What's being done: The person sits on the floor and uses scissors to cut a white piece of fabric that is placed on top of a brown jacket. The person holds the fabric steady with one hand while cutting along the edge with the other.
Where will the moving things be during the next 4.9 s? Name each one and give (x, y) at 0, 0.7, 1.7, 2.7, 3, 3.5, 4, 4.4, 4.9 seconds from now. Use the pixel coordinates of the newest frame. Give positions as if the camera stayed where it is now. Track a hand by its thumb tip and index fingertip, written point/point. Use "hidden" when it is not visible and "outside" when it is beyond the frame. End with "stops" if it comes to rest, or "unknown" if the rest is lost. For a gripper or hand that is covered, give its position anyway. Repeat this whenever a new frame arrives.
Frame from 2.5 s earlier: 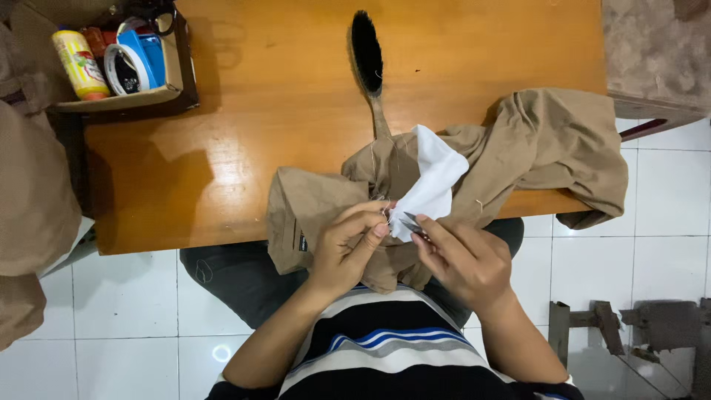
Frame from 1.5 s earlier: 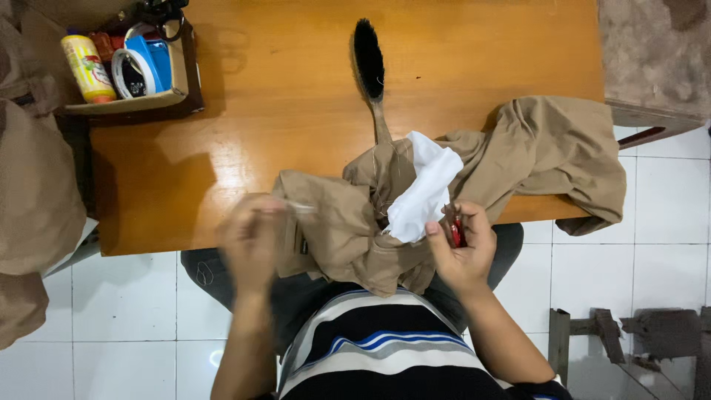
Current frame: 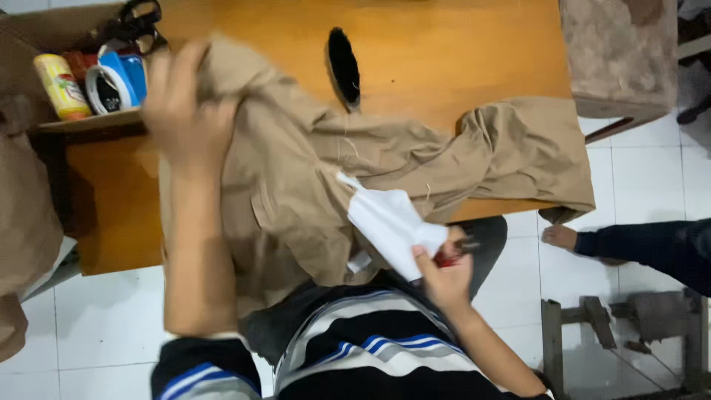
brown trousers with white pocket lining: (339, 167) (344, 165) (340, 177) (343, 177) (348, 175) (339, 177) (342, 179) (352, 179) (354, 177)
red-handled thread snips: (453, 252) (424, 269) (437, 207) (447, 242) (446, 262) (538, 251) (494, 223) (462, 204) (426, 182)
left hand: (223, 92)/(207, 47) (378, 295)/(402, 296) (333, 264)/(318, 269) (385, 357)/(411, 283) (393, 257)/(388, 230) (359, 256)/(348, 231) (372, 268)/(361, 242) (374, 272)/(367, 248) (373, 270)/(368, 250)
right hand: (418, 246)/(444, 255) (394, 266)/(392, 244) (397, 213)/(424, 217) (408, 241)/(433, 251) (406, 258)/(433, 271) (510, 235)/(524, 254) (445, 228)/(444, 241) (539, 164)/(522, 174) (393, 188)/(425, 190)

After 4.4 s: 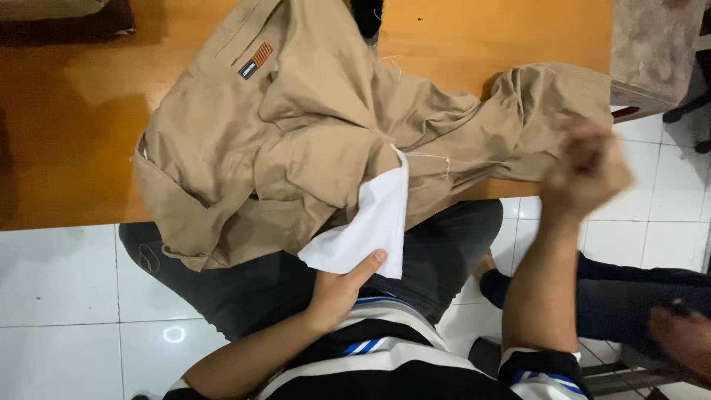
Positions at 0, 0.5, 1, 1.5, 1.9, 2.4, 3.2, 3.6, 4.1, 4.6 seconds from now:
brown trousers with white pocket lining: (367, 139) (369, 137) (369, 138) (373, 144) (378, 123) (375, 131) (373, 147) (374, 147) (387, 142) (360, 139)
red-handled thread snips: (498, 182) (456, 151) (444, 172) (462, 160) (461, 150) (444, 157) (421, 165) (449, 185) (491, 214) (412, 245)
left hand: (380, 255)/(369, 225) (377, 253)/(370, 227) (372, 256)/(365, 232) (354, 260)/(356, 266) (399, 182)/(396, 129) (401, 107)/(399, 109) (403, 131)/(402, 138) (404, 131)/(403, 138) (341, 178)/(359, 144) (308, 134)/(309, 58)
right hand: (589, 142)/(569, 152) (412, 155)/(455, 161) (442, 165)/(444, 181) (431, 157)/(430, 165) (429, 141)/(425, 152) (417, 161)/(422, 141) (401, 160)/(398, 155) (396, 164)/(395, 157) (460, 218)/(473, 220) (376, 241)/(405, 257)

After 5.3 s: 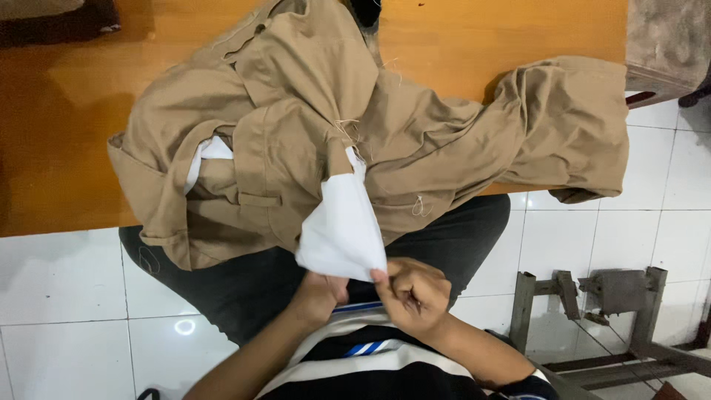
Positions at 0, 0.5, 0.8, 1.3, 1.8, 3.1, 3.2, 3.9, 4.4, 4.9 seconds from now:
brown trousers with white pocket lining: (344, 136) (344, 130) (342, 128) (336, 134) (332, 127) (336, 121) (338, 121) (337, 132) (335, 137) (338, 139)
red-handled thread snips: hidden hidden hidden (489, 184) hidden (425, 318) (417, 304) (406, 307) (409, 315) (408, 315)
left hand: (351, 279)/(348, 243) (319, 234)/(341, 217) (278, 233)/(303, 235) (260, 232)/(282, 235) (252, 233)/(267, 229) (391, 260)/(382, 243) (391, 260)/(370, 230) (391, 280)/(381, 272) (393, 282)/(381, 277) (393, 286)/(378, 262)
right hand: (375, 273)/(407, 301) (415, 203)/(441, 234) (460, 206)/(496, 242) (432, 162)/(473, 194) (369, 135)/(371, 136) (425, 296)/(408, 305) (418, 291)/(402, 309) (407, 297)/(406, 324) stops

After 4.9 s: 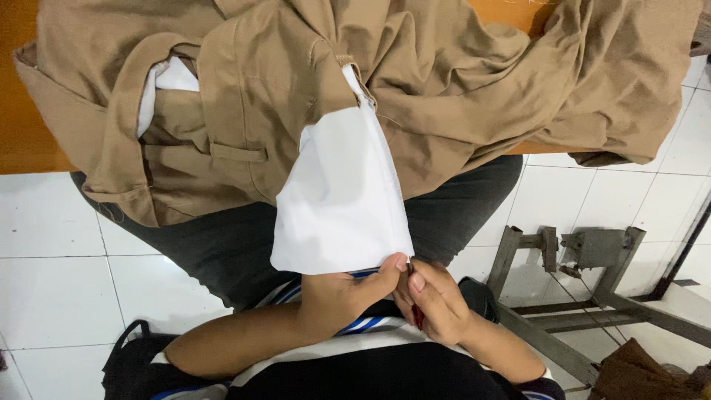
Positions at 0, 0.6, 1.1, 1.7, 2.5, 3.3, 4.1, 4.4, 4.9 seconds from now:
left hand: (399, 261)/(383, 233) (400, 263)/(385, 250) (398, 264)/(381, 244) (398, 263)/(389, 249) (399, 261)/(387, 253) (398, 262)/(386, 255) (399, 263)/(384, 251) stops
right hand: (414, 280)/(414, 302) (416, 276)/(410, 302) (415, 274)/(414, 298) (414, 273)/(408, 299) (415, 276)/(408, 303) (414, 277)/(404, 303) (415, 276)/(403, 303) (414, 280)/(403, 304) (417, 281)/(397, 302)

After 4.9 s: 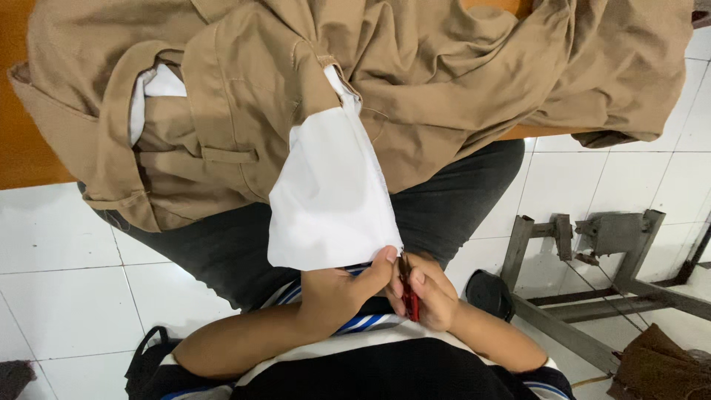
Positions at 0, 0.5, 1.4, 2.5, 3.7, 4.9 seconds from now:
brown trousers with white pocket lining: (338, 76) (344, 76) (345, 80) (344, 82) (352, 65) outside
red-handled thread snips: (409, 290) (425, 290) (417, 295) (416, 291) (452, 244) outside
left hand: (393, 253)/(381, 240) (401, 247)/(400, 255) (401, 250)/(391, 246) (398, 251)/(385, 256) (406, 238)/(404, 242) outside
right hand: (414, 272)/(397, 295) (442, 272)/(405, 292) (419, 268)/(410, 300) (418, 261)/(409, 294) (482, 247)/(412, 228) outside

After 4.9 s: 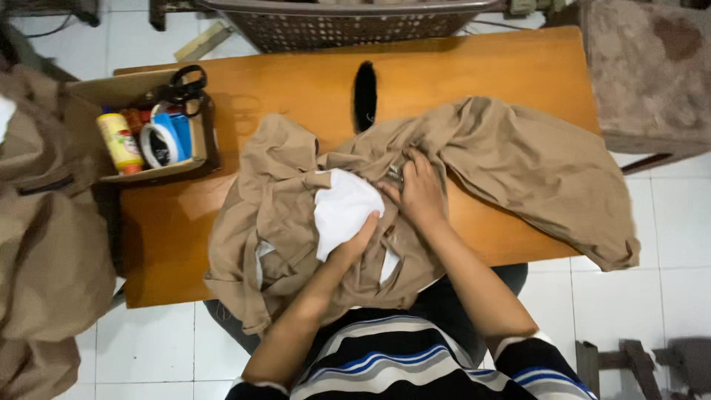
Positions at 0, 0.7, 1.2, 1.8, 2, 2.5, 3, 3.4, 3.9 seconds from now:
brown trousers with white pocket lining: (361, 183) (357, 194) (355, 201) (354, 202) (356, 201) (358, 200) (360, 203) stops
red-handled thread snips: (398, 177) (425, 316) (406, 314) (403, 316) stops
left hand: (387, 198)/(357, 193) (383, 271)/(387, 276) (384, 285)/(387, 291) (386, 285)/(388, 290) (386, 285)/(388, 288) (386, 286)/(386, 289) (387, 285)/(386, 293) (386, 282)/(384, 290) (383, 287)/(371, 272)
right hand: (381, 185)/(405, 175) (423, 296)/(411, 308) (406, 297)/(397, 315) (400, 298)/(397, 320) stops

